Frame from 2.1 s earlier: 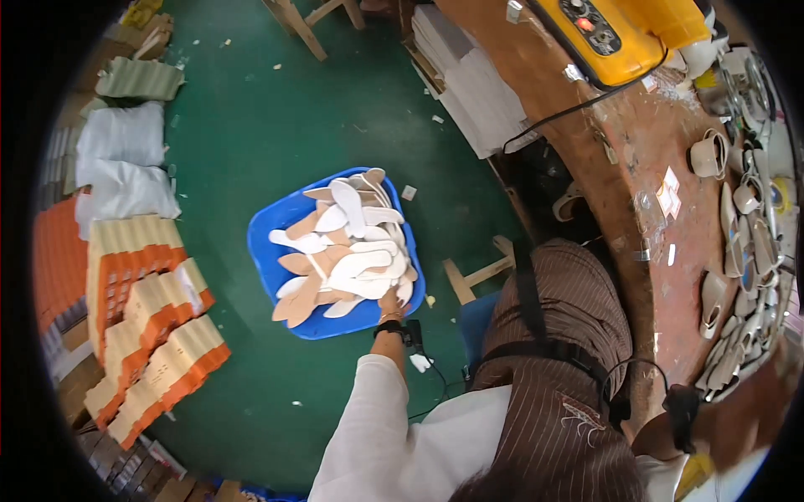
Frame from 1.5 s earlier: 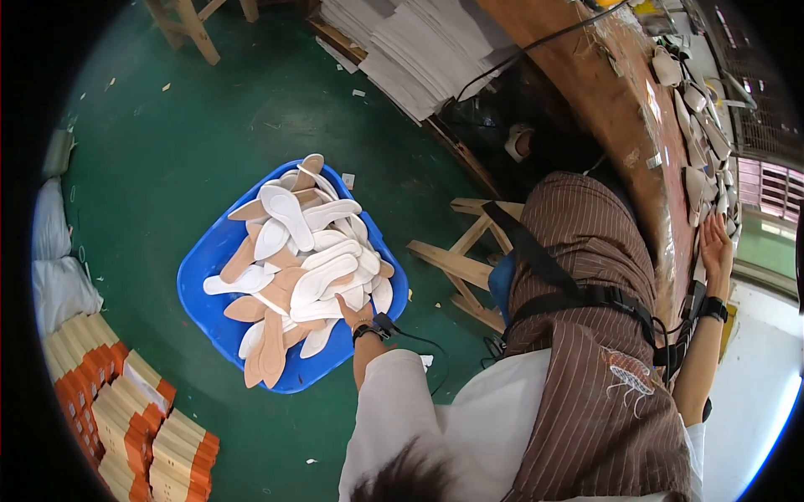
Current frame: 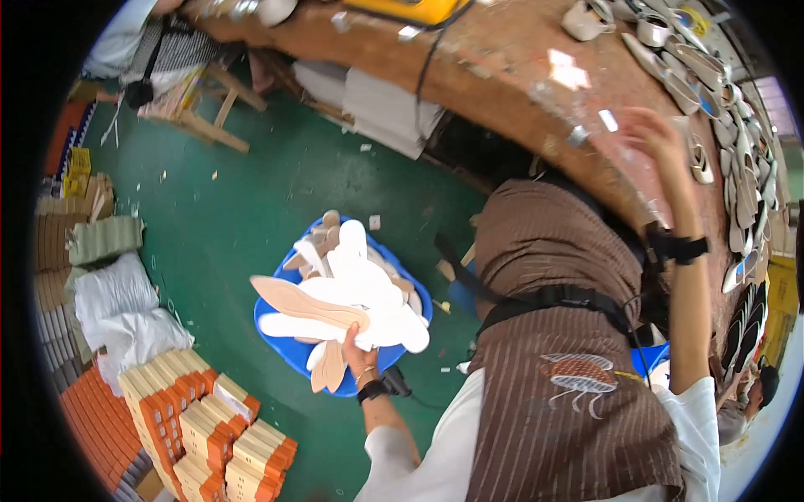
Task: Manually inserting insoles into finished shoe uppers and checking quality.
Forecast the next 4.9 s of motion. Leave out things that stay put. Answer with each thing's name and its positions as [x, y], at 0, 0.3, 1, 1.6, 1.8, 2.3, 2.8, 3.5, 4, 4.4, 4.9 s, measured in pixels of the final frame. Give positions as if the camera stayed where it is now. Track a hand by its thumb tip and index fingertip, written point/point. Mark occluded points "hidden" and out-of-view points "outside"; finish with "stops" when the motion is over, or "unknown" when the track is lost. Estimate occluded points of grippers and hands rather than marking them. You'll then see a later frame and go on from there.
bunch of white and tan insoles: [352, 307] [538, 121] [729, 225] [726, 235] stops
tan and white insole: hidden hidden [782, 304] [731, 208] [714, 211] [742, 222] [760, 244] [737, 194] [683, 152] [681, 146] [701, 135]
cream pointed shoe with strap: hidden [698, 152] [698, 152] [689, 161] [682, 143] [656, 46] stops
cream pointed shoe with strap: hidden hidden [700, 94] [700, 94] [700, 94] [700, 94] [677, 80] [627, 153] [650, 151] [662, 144] [679, 141]
left hand: [351, 326]/[352, 314] [440, 184]/[427, 148] [730, 218]/[722, 220] [672, 163]/[681, 148] [665, 121]/[673, 120] [709, 117]/[717, 106] [709, 122]/[697, 101] [600, 144]/[611, 123] [627, 174]/[604, 70] [639, 153]/[629, 102] [637, 166]/[639, 126]
right hand: [636, 128]/[625, 111] [617, 160]/[627, 112] [758, 329]/[773, 325] [714, 230]/[705, 221] [702, 226]/[695, 222] [729, 234]/[716, 220] [747, 258]/[729, 232] [700, 214]/[704, 194] [637, 154]/[634, 140] [630, 151]/[617, 119] [672, 150]/[672, 140]

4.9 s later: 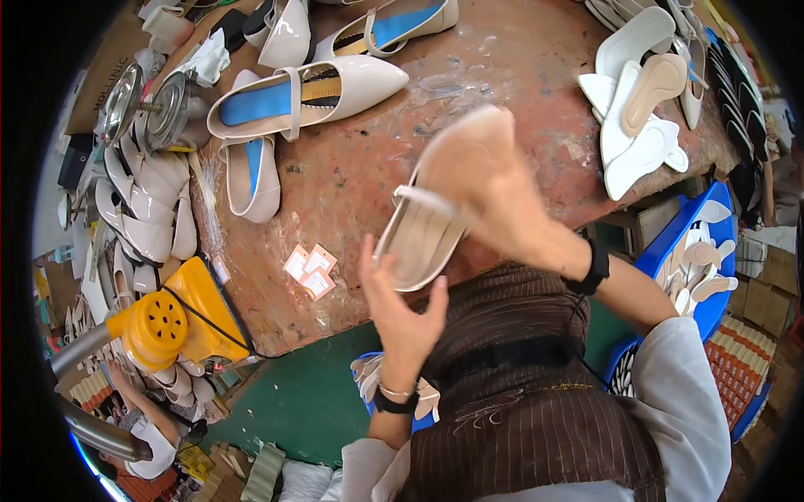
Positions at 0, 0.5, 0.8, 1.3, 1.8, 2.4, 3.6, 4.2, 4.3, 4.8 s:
bunch of white and tan insoles: [632, 113] [632, 113] [632, 113] [632, 113] [632, 113] [609, 127] [602, 104] stops
tan and white insole: [440, 201] [461, 218] [448, 182] [444, 198] [341, 265] [289, 283] stops
tan and white insole: hidden hidden hidden hidden hidden [608, 107] [643, 185] [478, 235] [474, 239] [472, 242]
cream pointed shoe with strap: [440, 201] [451, 186] [445, 183] [438, 182] [340, 240] [293, 254] stops
cream pointed shoe with strap: outside outside outside outside outside outside [510, 177] [446, 248] [446, 248] [455, 248]
left hand: [432, 278]/[392, 246] [487, 290]/[480, 257] [486, 289]/[478, 265] [478, 292]/[469, 271] [404, 337]/[372, 308] [605, 128]/[569, 76] [467, 256]/[449, 251] [444, 311]/[327, 275] [444, 313]/[327, 274] [414, 295]/[386, 257]
right hand: [451, 194]/[440, 177] [469, 228]/[447, 193] [460, 219]/[460, 173] [423, 195]/[426, 168] [594, 126]/[574, 103] [611, 115]/[613, 95] [661, 171]/[628, 147] [436, 287]/[421, 277] [434, 287]/[420, 275] [423, 298]/[388, 289]

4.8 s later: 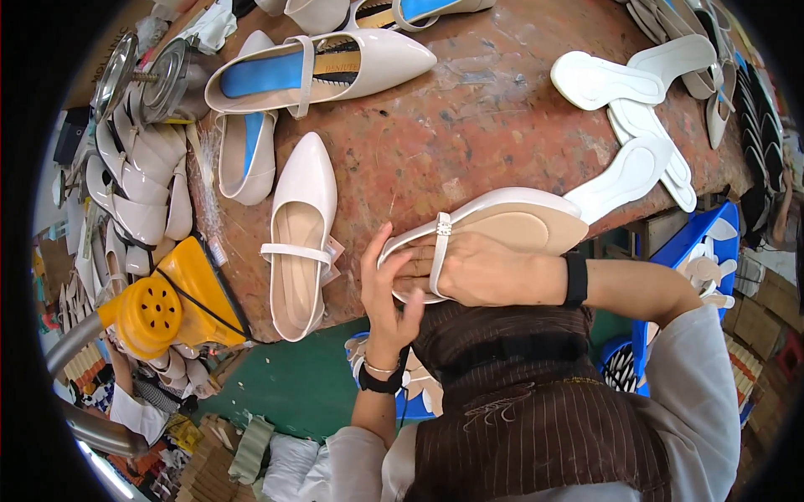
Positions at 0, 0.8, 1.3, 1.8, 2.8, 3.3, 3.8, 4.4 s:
tan and white insole: [496, 241] [510, 229] [490, 211] [495, 213] [277, 273] [286, 274] stops
tan and white insole: [619, 179] [619, 179] [619, 179] [619, 179] [668, 155] [646, 172] [650, 187] [630, 206]
cream pointed shoe with strap: [475, 243] [492, 179] [489, 182] [492, 183] [286, 238] stops
cream pointed shoe with strap: hidden hidden hidden hidden outside outside outside [469, 228]
left hand: [428, 289]/[402, 247] [515, 288]/[505, 260] [517, 287]/[510, 256] [518, 288]/[517, 252] [308, 331]/[289, 326] [223, 9]/[230, 31] outside [425, 299]/[423, 292]
right hand: [436, 291]/[400, 279] [516, 254]/[518, 230] [493, 191]/[495, 149] [484, 174]/[485, 153] [654, 159]/[655, 135] [648, 175]/[620, 154] [653, 186]/[625, 163] [634, 234]/[629, 188]

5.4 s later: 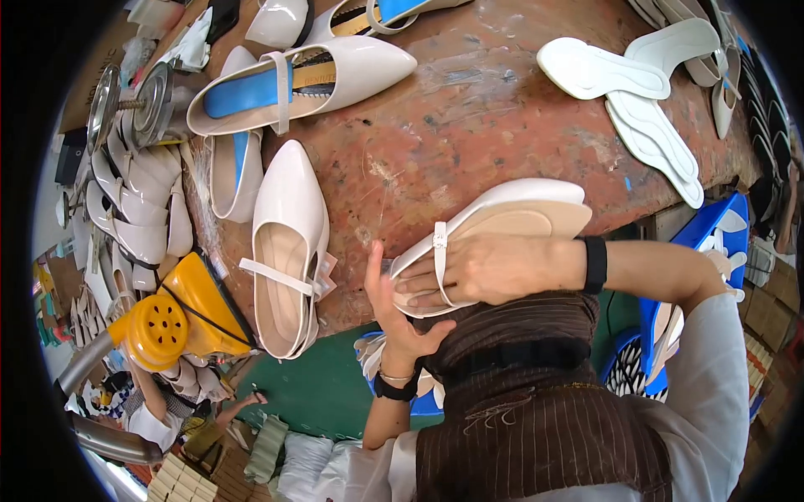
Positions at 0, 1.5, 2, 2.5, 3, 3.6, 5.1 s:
tan and white insole: [500, 238] hidden hidden [478, 201] [268, 283] hidden hidden
tan and white insole: [603, 72] [603, 72] [603, 72] [603, 72] [582, 69] [638, 147] [629, 150]
cream pointed shoe with strap: [477, 245] [469, 158] [468, 161] [466, 172] [269, 244] stops
left hand: [459, 316]/[384, 269] [503, 286]/[498, 253] [500, 282]/[492, 254] [509, 280]/[499, 257] [305, 337]/[288, 323] outside outside
right hand: [462, 297]/[434, 289] [469, 206]/[473, 165] [462, 207]/[469, 172] [459, 181]/[460, 166] [585, 73]/[631, 59] [650, 147]/[630, 127] [641, 147]/[604, 123]

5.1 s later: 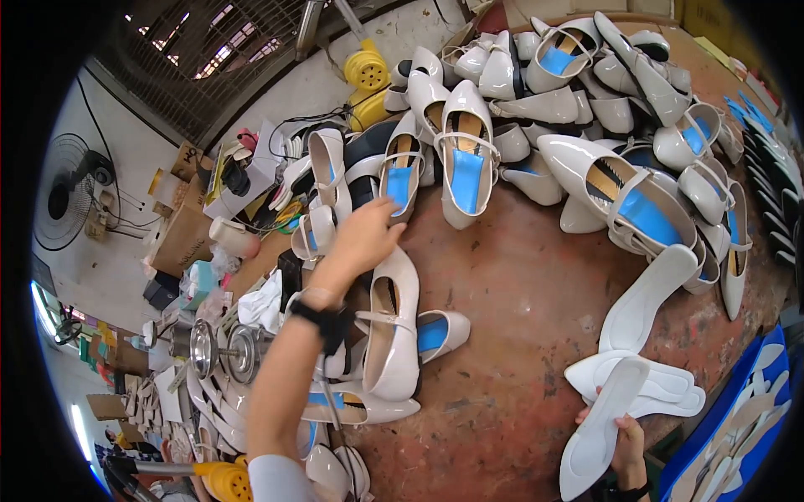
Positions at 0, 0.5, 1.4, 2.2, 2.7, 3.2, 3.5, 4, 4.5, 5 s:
tan and white insole: [603, 427] [605, 453] outside outside outside [463, 501] [461, 500] [468, 498] outside hidden
tan and white insole: hidden hidden [630, 376] [630, 376] [630, 376] [630, 376] [630, 376] [630, 376] [632, 369] [705, 363]
cream pointed shoe with strap: [401, 169] [373, 230] [460, 495] [470, 494] [484, 465] [488, 453] [489, 455] [482, 450] [305, 460] [312, 468]
left hand: [402, 226]/[396, 210] [348, 269]/[333, 248] outside outside outside outside outside outside outside [312, 500]/[301, 488]
right hand: [619, 416]/[596, 391] [631, 430]/[594, 404] outside outside [482, 445]/[478, 421] [473, 469]/[472, 441] [481, 468]/[480, 437] [473, 453]/[481, 448] [637, 387]/[643, 359] [688, 408]/[715, 364]

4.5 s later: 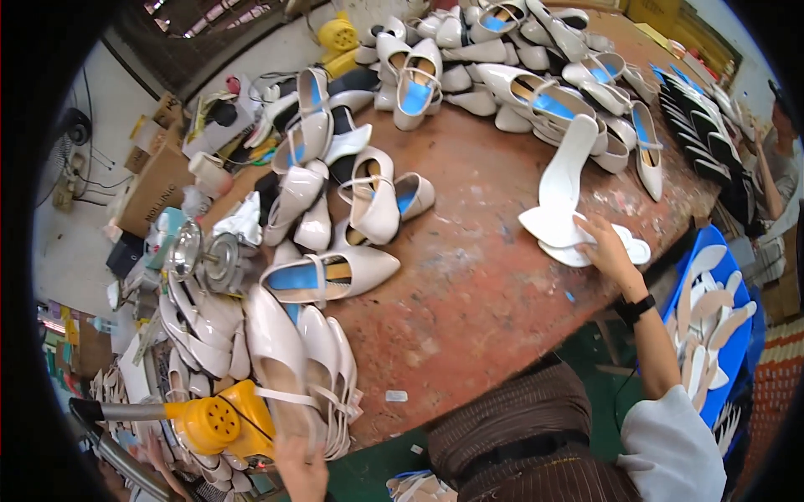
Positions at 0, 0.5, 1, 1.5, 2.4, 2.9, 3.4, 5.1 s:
tan and white insole: [572, 231] [620, 177] [568, 283] [549, 287] [542, 285] [552, 284] [546, 248] [472, 366]
cream pointed shoe with strap: [342, 138] [342, 138] [334, 146] [311, 115] [375, 188] [371, 215] [371, 215] hidden
cream pointed shoe with strap: hidden hidden hidden [334, 84] [334, 84] [312, 111] [413, 206] hidden
cream pointed shoe with strap: hidden hidden [356, 97] [356, 97] [356, 97] [356, 97] [328, 122] [448, 369]
left hand: [318, 450]/[312, 433] [307, 346]/[296, 324] [357, 139]/[321, 129] [299, 101]/[303, 95] [340, 167]/[345, 172] [319, 123]/[312, 117] [308, 136]/[305, 120] [452, 415]/[362, 391]
right hand: [581, 248]/[578, 221] [623, 215]/[631, 180] [552, 285]/[536, 299] [552, 284]/[539, 293] [548, 263]/[534, 261] [554, 291]/[539, 295] [548, 262]/[530, 270] [447, 402]/[439, 394]

